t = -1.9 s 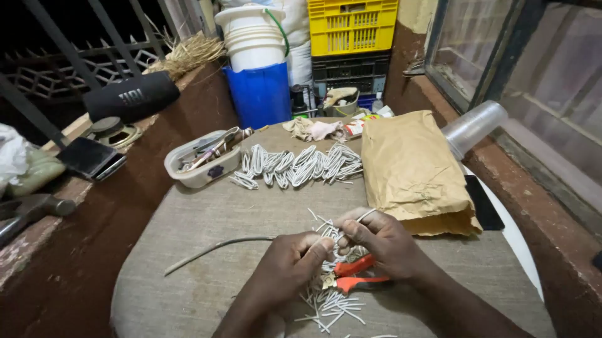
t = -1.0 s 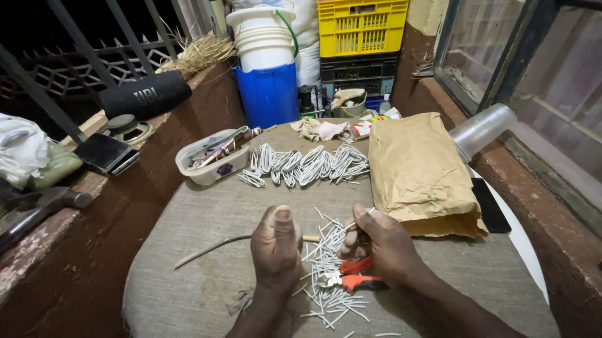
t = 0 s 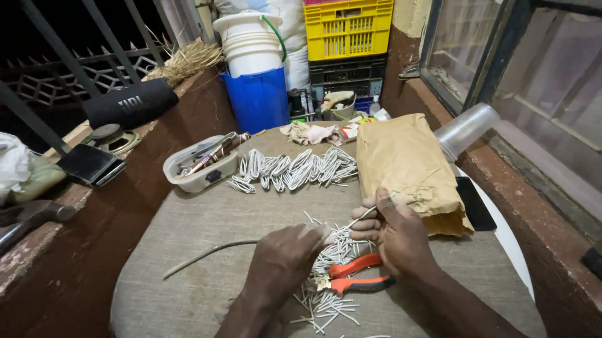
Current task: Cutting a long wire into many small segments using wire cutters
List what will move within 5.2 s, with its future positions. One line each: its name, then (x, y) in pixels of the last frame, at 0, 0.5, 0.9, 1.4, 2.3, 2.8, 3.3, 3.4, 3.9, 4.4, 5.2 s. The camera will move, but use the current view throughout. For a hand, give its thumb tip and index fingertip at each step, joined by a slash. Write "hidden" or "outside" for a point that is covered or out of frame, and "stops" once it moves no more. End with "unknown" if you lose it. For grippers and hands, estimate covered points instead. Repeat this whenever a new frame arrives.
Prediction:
orange-handled wire cutters: (347, 277) (347, 277) (347, 277) (347, 277) (347, 277) (342, 277) (350, 255) (356, 250) (363, 218) (348, 231) (342, 225)
length of white wire: (356, 221) (349, 219) (351, 223) (353, 226) (348, 228) (313, 202) (310, 204) (308, 204) (317, 211) (325, 218) (310, 211)
left hand: (327, 244)/(323, 236) (323, 239)/(318, 237) (327, 246)/(313, 242) (334, 243)/(323, 251) (332, 242)/(313, 247) (298, 228)/(296, 214) (297, 224)/(310, 225) (299, 221)/(307, 228) (304, 228)/(320, 225) (316, 228)/(328, 233) (301, 222)/(305, 225)
right hand: (380, 189)/(364, 204) (380, 191)/(363, 203) (373, 194)/(355, 212) (376, 203)/(358, 214) (374, 202)/(354, 218) (355, 316)/(368, 273) (348, 273)/(366, 266) (350, 269)/(368, 264) (350, 229)/(359, 215) (336, 241)/(342, 239) (347, 248)/(343, 196)

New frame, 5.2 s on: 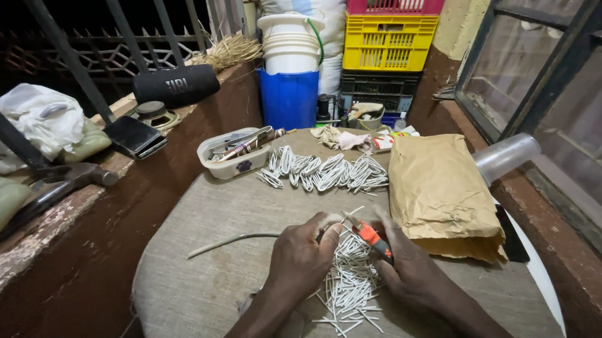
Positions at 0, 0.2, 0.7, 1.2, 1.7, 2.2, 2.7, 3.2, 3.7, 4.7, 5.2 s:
length of white wire: (345, 217) (342, 221) (347, 223) (345, 214) (351, 220) (355, 219) (351, 217) (351, 219) (353, 223) (349, 216) (353, 227)
left hand: (335, 227)/(337, 230) (335, 231)/(337, 229) (337, 234)/(346, 226) (332, 225)/(347, 230) (346, 232)/(347, 243) (342, 232)/(339, 239) (341, 228)/(346, 238) (344, 231)/(351, 231) (347, 234)/(350, 250) (337, 227)/(341, 227) (346, 237)/(347, 234)
right hand: (373, 260)/(375, 207) (377, 266)/(365, 221) (360, 251)/(366, 247) (363, 256)/(362, 258) (357, 262)/(360, 225) (362, 251)/(365, 230) (364, 244)/(361, 209) (362, 260)/(360, 231) (357, 256)/(367, 250) (361, 259)/(355, 246) (358, 258)/(355, 240)

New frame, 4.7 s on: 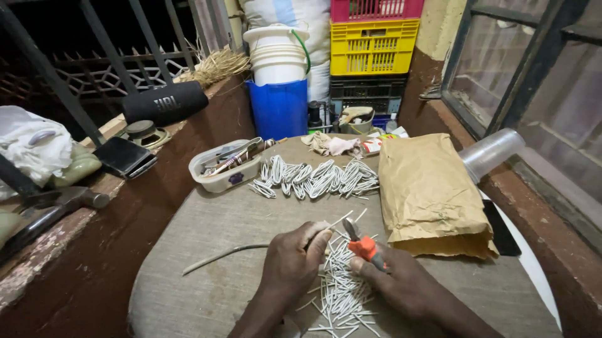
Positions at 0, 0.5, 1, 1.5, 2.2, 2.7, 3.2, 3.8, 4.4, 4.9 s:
orange-handled wire cutters: (364, 248) (366, 243) (366, 245) (369, 245) (386, 278) (377, 281) (359, 288) stops
length of white wire: (339, 221) (343, 232) (343, 232) (340, 238) hidden hidden hidden hidden hidden hidden
coiled white wire: (322, 178) (322, 178) (322, 178) (322, 178) (322, 178) (327, 176) (359, 222) (340, 226) (315, 219) (311, 235)
left hand: (327, 233)/(332, 232) (337, 242)/(338, 238) (340, 245)/(341, 240) (343, 254)/(338, 246) (317, 219)/(313, 209) (331, 196)/(311, 182) (356, 241)/(342, 241) (332, 225)/(345, 227) (301, 208)/(319, 224) (299, 211)/(310, 231)
right hand: (354, 263)/(347, 250) (351, 262)/(347, 244) (349, 259)/(348, 252) (354, 257)/(368, 250) (369, 305)/(377, 333) (357, 289)/(349, 282) (361, 232)/(365, 243) (340, 238)/(332, 240) (334, 241)/(326, 246) (342, 228)/(343, 273)

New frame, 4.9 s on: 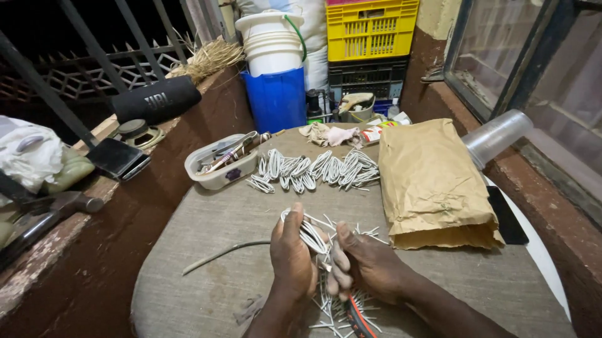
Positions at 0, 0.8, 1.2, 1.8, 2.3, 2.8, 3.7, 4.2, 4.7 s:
coiled white wire: (309, 231) (310, 220) (309, 208) (326, 220) (341, 219) (353, 228) (347, 217) (284, 211) (298, 210)
left hand: (296, 207)/(308, 226) (320, 209)/(317, 217) (315, 211)/(306, 189) (327, 227)/(332, 196) (342, 221)/(359, 217) (356, 239)/(359, 253) (343, 223)/(338, 204) (304, 211)/(279, 185) (307, 215)/(282, 183)
right hand: (341, 223)/(343, 268) (327, 247)/(321, 267) (340, 227)/(337, 257) (384, 193)/(378, 203) (421, 186)/(370, 188) (426, 181)/(390, 200) (458, 176)/(423, 180) (396, 199)/(368, 197) (417, 185)/(385, 192)

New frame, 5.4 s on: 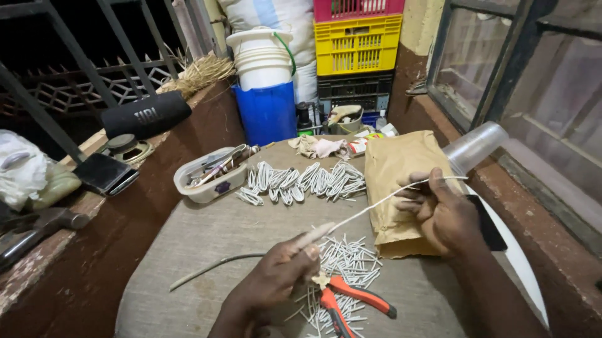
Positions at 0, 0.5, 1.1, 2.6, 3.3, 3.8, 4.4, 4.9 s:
orange-handled wire cutters: (339, 295) (339, 295) (339, 295) (339, 295) (339, 294) (349, 232) (340, 238) (341, 240)
coiled white wire: (334, 228) (352, 225) (372, 241) (310, 246) (202, 295) outside (201, 329) (195, 332)
left hand: (320, 252)/(333, 227) (336, 250)/(346, 224) (347, 263)/(365, 240) (273, 273)/(290, 277) (293, 245)/(293, 234) (299, 235)/(302, 203) (308, 237)/(305, 219) (313, 243)/(306, 228)
right hand: (438, 171)/(413, 178) (495, 178)/(438, 170) (511, 180)/(461, 184) (381, 199)/(362, 211) (369, 316)/(369, 291) (356, 256)/(369, 268) (334, 259)/(324, 225) (330, 263)/(334, 224)

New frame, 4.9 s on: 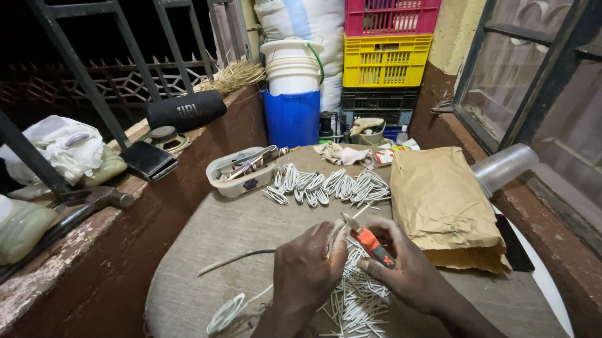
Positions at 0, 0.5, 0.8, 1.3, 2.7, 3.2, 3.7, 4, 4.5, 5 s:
orange-handled wire cutters: (370, 241) (371, 242) (373, 247) (372, 250) (376, 244) (368, 254) (368, 254) (376, 247) (379, 242) (384, 240)
coiled white wire: (228, 313) (224, 284) (230, 276) (222, 289) (246, 309) (240, 300) (230, 296) (246, 280) (261, 278) (355, 225)
left hand: (343, 241)/(335, 227) (341, 236)/(337, 228) (346, 239)/(351, 229) (346, 247)/(349, 231) (333, 236)/(335, 237) (343, 237)/(336, 233) (347, 242)/(339, 242) (341, 242)/(338, 236) (339, 241)/(342, 238) (344, 239)/(358, 237)
right hand: (358, 263)/(361, 226) (355, 253)/(356, 234) (355, 258)/(375, 273) (358, 268)/(349, 252) (363, 260)/(359, 240) (357, 272)/(349, 243) (354, 266)/(364, 265) (358, 254)/(358, 250) (360, 251)/(373, 274) (364, 254)/(356, 260)

